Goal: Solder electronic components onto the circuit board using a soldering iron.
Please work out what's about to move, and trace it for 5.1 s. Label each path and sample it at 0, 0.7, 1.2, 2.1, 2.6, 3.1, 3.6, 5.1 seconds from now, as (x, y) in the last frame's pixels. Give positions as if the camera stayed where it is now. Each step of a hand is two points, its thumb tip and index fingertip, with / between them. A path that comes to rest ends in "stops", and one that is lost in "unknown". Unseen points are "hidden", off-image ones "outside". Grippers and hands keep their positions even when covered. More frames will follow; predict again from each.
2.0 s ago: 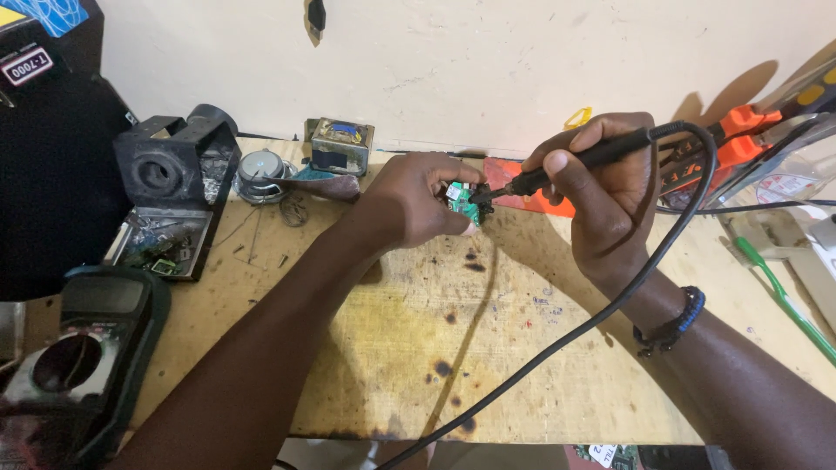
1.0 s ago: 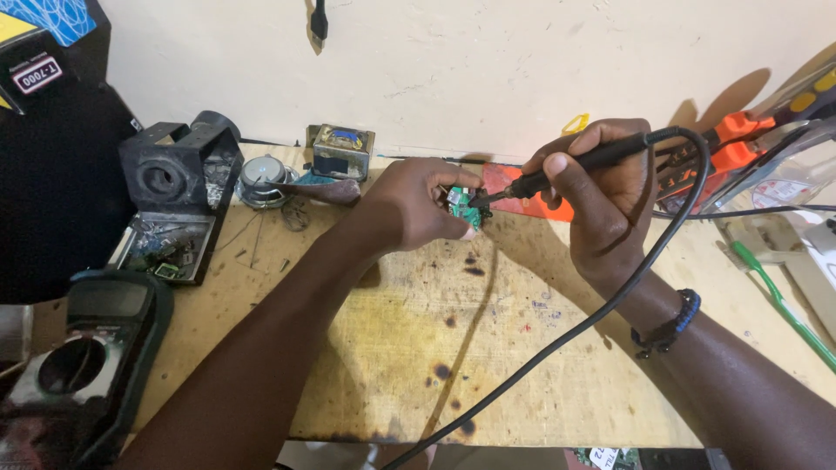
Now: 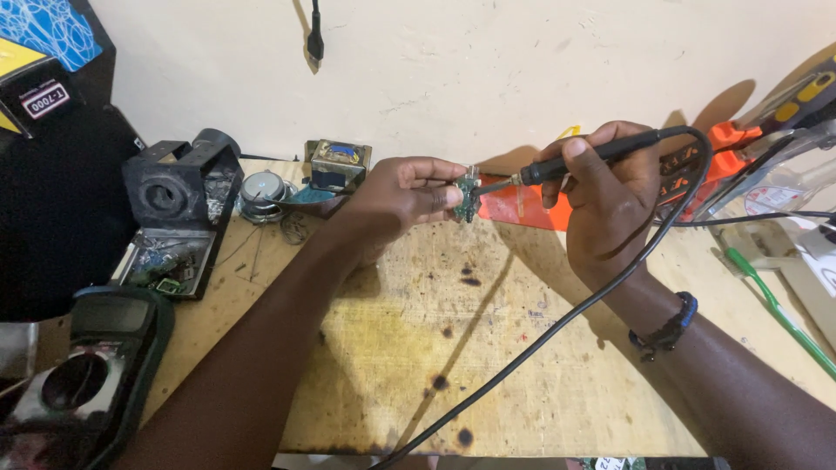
black soldering iron: (575, 162) (574, 159) (567, 162) (561, 165) (561, 166) (562, 167) (561, 169) (560, 177)
small green circuit board: (466, 196) (460, 189) (453, 193) stops
left hand: (461, 198)/(467, 176) (442, 195)/(454, 173) (440, 208)/(449, 173) (431, 201)/(446, 168) (433, 204)/(458, 172) (435, 194)/(459, 169) (430, 199)/(451, 169) (428, 205)/(453, 170)
right hand: (575, 145)/(594, 141) (578, 142)/(593, 151) (573, 146)/(593, 146) (570, 146)/(592, 154) (565, 145)/(590, 162) (561, 145)/(595, 157) (558, 152)/(592, 160) (553, 161)/(590, 162)

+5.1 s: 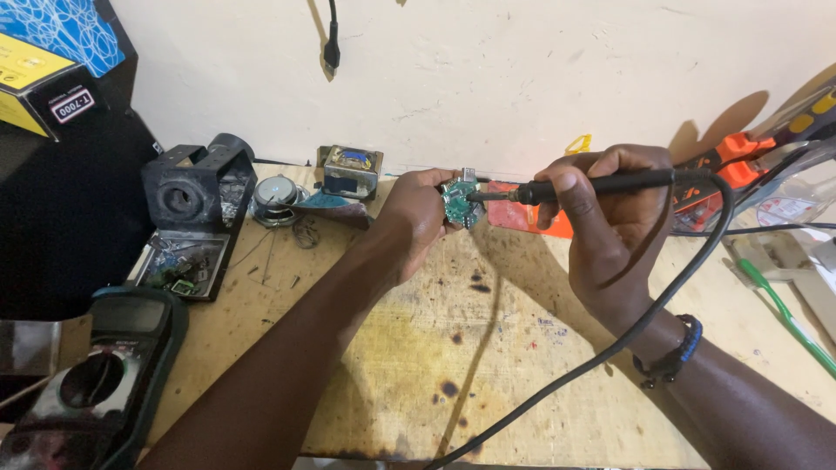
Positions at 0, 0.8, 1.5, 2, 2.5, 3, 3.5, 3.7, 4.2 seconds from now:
left hand: (438, 212)/(463, 177) (435, 208)/(458, 178) (459, 208)/(465, 181) (446, 216)/(462, 190) (447, 211)/(464, 192) (446, 213)/(457, 185) (452, 211)/(467, 186) (450, 212)/(468, 185) (455, 208)/(470, 187)
right hand: (566, 173)/(603, 173) (574, 166)/(605, 176) stops

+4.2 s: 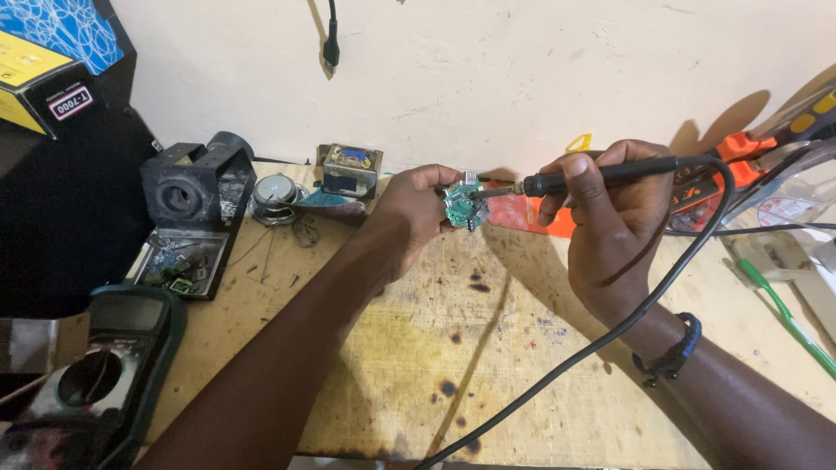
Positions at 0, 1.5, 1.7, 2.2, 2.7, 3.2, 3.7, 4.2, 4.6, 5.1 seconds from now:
right hand: (576, 160)/(606, 170) (572, 152)/(601, 190) (572, 152)/(601, 190) (575, 148)/(606, 183) (580, 148)/(613, 173) (579, 147)/(606, 181) (579, 148)/(607, 175) (578, 147)/(599, 178) (585, 144)/(602, 172) (586, 143)/(601, 172)

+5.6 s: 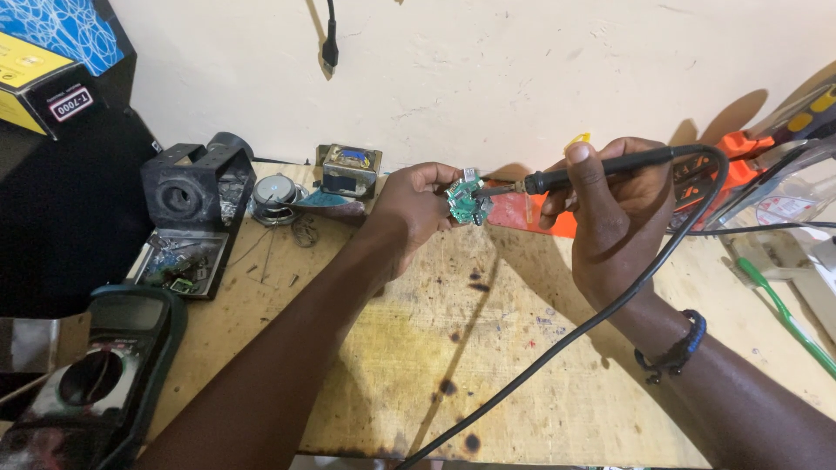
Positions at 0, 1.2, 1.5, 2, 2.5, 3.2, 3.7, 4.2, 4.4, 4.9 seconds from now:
right hand: (577, 143)/(595, 184) (575, 145)/(596, 182) (573, 146)/(599, 177) (572, 151)/(603, 164) (574, 151)/(603, 164) (576, 149)/(603, 162) (585, 147)/(610, 161) (582, 145)/(606, 166) (581, 147)/(606, 170) (570, 159)/(602, 170)

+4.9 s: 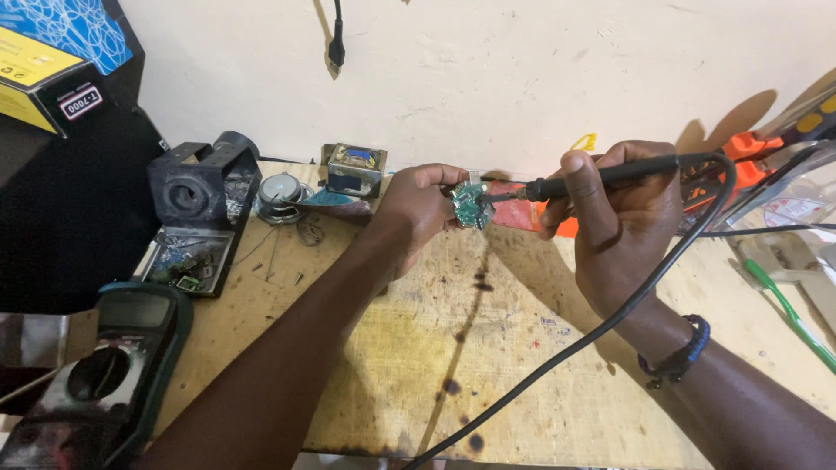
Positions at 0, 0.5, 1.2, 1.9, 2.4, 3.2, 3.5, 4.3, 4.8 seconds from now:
black soldering iron: (579, 181) (577, 179) (577, 179) (594, 176) (605, 172) (597, 172) (597, 173) (605, 168) (596, 160)
small green circuit board: (472, 204) (470, 202) (469, 204) (467, 215) (467, 235) (464, 242) stops
left hand: (450, 212)/(470, 181) (449, 214)/(468, 181) (447, 208)/(471, 180) (446, 201)/(474, 196) (448, 203)/(470, 202) (470, 209)/(480, 200) (474, 211)/(479, 204) (471, 217)/(491, 208) (503, 220)/(514, 229)
right hand: (575, 159)/(606, 169) (576, 154)/(609, 169) (573, 152)/(598, 179) (601, 146)/(626, 163) (607, 143)/(633, 161) (600, 142)/(616, 170) (597, 143)/(611, 181) (601, 145)/(631, 156) (579, 153)/(611, 148)

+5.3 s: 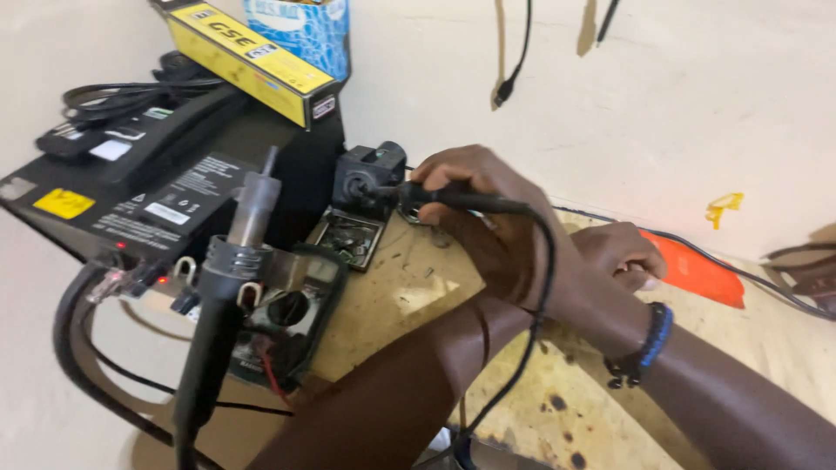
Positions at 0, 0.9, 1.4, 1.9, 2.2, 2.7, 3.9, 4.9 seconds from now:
black soldering iron: (441, 197) (355, 209) (355, 209) (355, 209) (355, 209) (355, 209) (519, 166) (361, 186)
left hand: (652, 277)/(649, 282) (518, 241)/(496, 225) (606, 218)/(610, 219) (583, 268)/(582, 276) (568, 305)/(555, 313) (550, 286)/(559, 281) (635, 304)/(620, 309) (619, 204)/(601, 207)
right hand: (423, 208)/(423, 192) (442, 208)/(400, 170) (611, 233)/(614, 212) (614, 230)/(614, 214) (607, 222)/(607, 204) (498, 204)/(505, 175) (513, 190)/(506, 158) (360, 189)/(358, 179)

